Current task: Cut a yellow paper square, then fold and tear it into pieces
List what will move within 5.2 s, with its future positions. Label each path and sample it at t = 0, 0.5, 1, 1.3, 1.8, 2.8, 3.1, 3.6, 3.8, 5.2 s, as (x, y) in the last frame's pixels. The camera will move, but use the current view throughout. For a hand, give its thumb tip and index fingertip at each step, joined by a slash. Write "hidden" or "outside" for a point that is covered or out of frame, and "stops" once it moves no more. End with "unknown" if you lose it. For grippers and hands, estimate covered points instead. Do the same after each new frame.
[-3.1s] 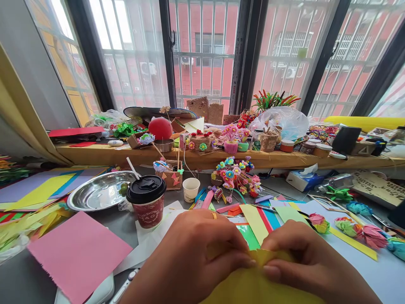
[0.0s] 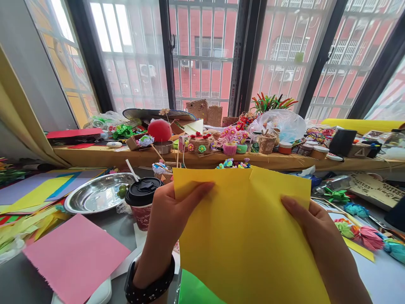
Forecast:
yellow paper sheet: (246, 236) (247, 236) (243, 228) (239, 215) (238, 230) (241, 225) (243, 230) (244, 231) (242, 231) (234, 201)
left hand: (214, 183)/(210, 186) (215, 183)/(211, 186) (214, 181)/(210, 184) (209, 179)/(205, 182) (208, 179)/(204, 182) (214, 183)/(211, 182) (215, 183)/(212, 182) (214, 183)/(211, 180) (214, 183)/(210, 180) (212, 180)/(209, 177)
right hand: (277, 197)/(277, 198) (277, 196)/(275, 197) (276, 194)/(272, 194) (274, 197)/(274, 199) (271, 197)/(270, 197) (276, 195)/(275, 197) (278, 195)/(278, 195) (278, 195)/(275, 195) (276, 195)/(273, 195) (267, 197)/(267, 195)

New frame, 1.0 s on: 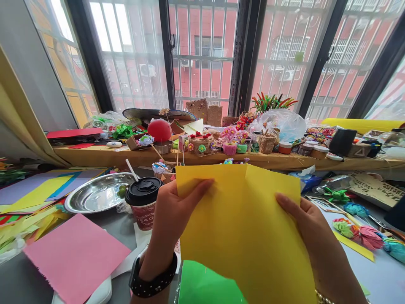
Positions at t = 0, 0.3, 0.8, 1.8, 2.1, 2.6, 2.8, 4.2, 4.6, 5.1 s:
yellow paper sheet: (242, 228) (238, 215) (237, 230) (240, 224) (242, 229) (243, 231) (241, 231) (234, 201) (238, 205) (235, 199)
left hand: (213, 181)/(209, 184) (209, 179)/(205, 182) (208, 178)/(204, 182) (213, 183)/(210, 181) (214, 182)/(211, 182) (213, 183)/(210, 180) (214, 183)/(209, 180) (211, 180)/(208, 176) (214, 180)/(216, 180) (217, 181)/(212, 180)
right hand: (276, 194)/(271, 194) (273, 197)/(273, 199) (270, 197)/(269, 197) (276, 195)/(275, 197) (278, 194)/(277, 195) (277, 195)/(274, 195) (275, 195)/(272, 195) (267, 197)/(266, 195) (272, 196)/(267, 196) (265, 196)/(261, 197)

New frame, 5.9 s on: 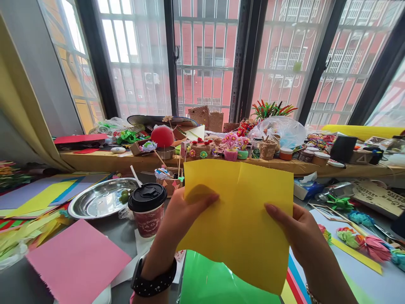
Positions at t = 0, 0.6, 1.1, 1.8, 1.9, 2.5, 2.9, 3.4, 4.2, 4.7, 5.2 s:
yellow paper sheet: (235, 218) (231, 218) (232, 220) (230, 218) (230, 219) (228, 224) (231, 215) (231, 216) (230, 218) (230, 222) (231, 224)
left hand: (219, 196)/(214, 192) (215, 194)/(211, 193) (213, 192)/(208, 196) (212, 191)/(208, 195) (212, 191)/(208, 195) (210, 190)/(208, 188) (210, 188)/(208, 188) (212, 190)/(208, 189) (210, 192)/(206, 191) (211, 191)/(208, 191) (215, 193)/(209, 192)
right hand: (265, 203)/(263, 203) (259, 203)/(257, 205) (260, 203)/(258, 204) (259, 201)/(255, 204) (259, 201)/(255, 203) (256, 203)/(255, 206) (258, 201)/(256, 206) (260, 201)/(259, 205) (262, 206)/(260, 210) (263, 205)/(261, 210) (260, 208)/(259, 212)

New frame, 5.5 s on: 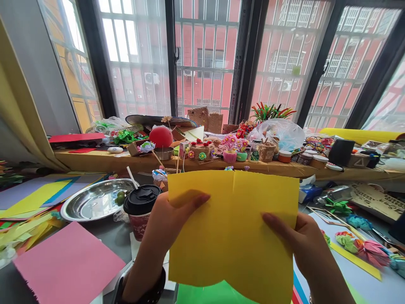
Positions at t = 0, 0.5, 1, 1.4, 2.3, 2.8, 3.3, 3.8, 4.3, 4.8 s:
yellow paper sheet: (230, 231) (233, 235) (233, 235) (232, 235) (225, 212) (229, 230) (224, 212) (226, 207) (227, 208) (226, 205)
left hand: (208, 194)/(203, 195) (208, 192)/(203, 192) (204, 193)/(199, 192) (204, 193)/(199, 193) (200, 189)/(195, 189) (203, 189)/(197, 190) (197, 187)/(190, 186) (199, 185)/(197, 184) (203, 198)/(205, 189) (200, 183)/(201, 186)
right hand: (263, 212)/(260, 219) (266, 209)/(263, 214) (265, 210)/(260, 213) (263, 208)/(257, 211) (259, 209)/(257, 210) (259, 210)/(256, 212) (255, 211)/(252, 210) stops

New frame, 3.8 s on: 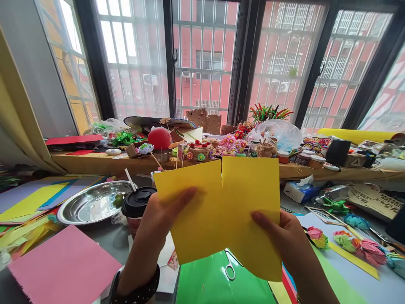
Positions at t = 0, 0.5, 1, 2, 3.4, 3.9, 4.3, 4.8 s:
yellow paper sheet: (224, 209) (226, 210) (224, 207) (222, 215) (218, 218) (213, 221) (217, 219) (219, 220)
left hand: (197, 187)/(196, 186) (202, 200)/(203, 191) (198, 185)/(199, 188) (205, 193)/(197, 189) (201, 191)/(193, 190) (198, 194)/(190, 191) (200, 192)/(192, 190) (202, 191)/(194, 188)
right hand: (252, 211)/(252, 214) (253, 211)/(251, 214) (251, 212)/(250, 213) (252, 210)/(251, 212) (243, 207)/(240, 212) (240, 213)/(235, 214) (245, 211)/(243, 213) (246, 209)/(243, 212)

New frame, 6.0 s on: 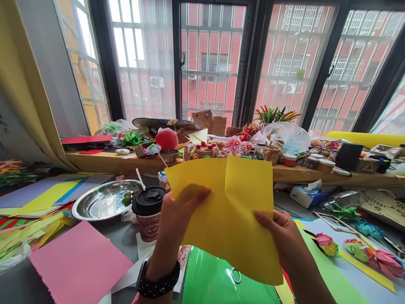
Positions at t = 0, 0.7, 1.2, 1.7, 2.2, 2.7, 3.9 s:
yellow paper sheet: (226, 213) (222, 210) (227, 199) (227, 200) (232, 208) (236, 215) (235, 213)
left hand: (209, 189)/(200, 188) (206, 189)/(197, 187) (202, 187)/(201, 182) (207, 190)/(206, 190) (209, 193)/(207, 197) stops
right hand: (255, 212)/(252, 213) (252, 212)/(248, 210) (260, 208)/(258, 204) (260, 210)/(257, 208) (260, 210)/(261, 216) (265, 210)/(263, 213) (263, 213)/(261, 215)

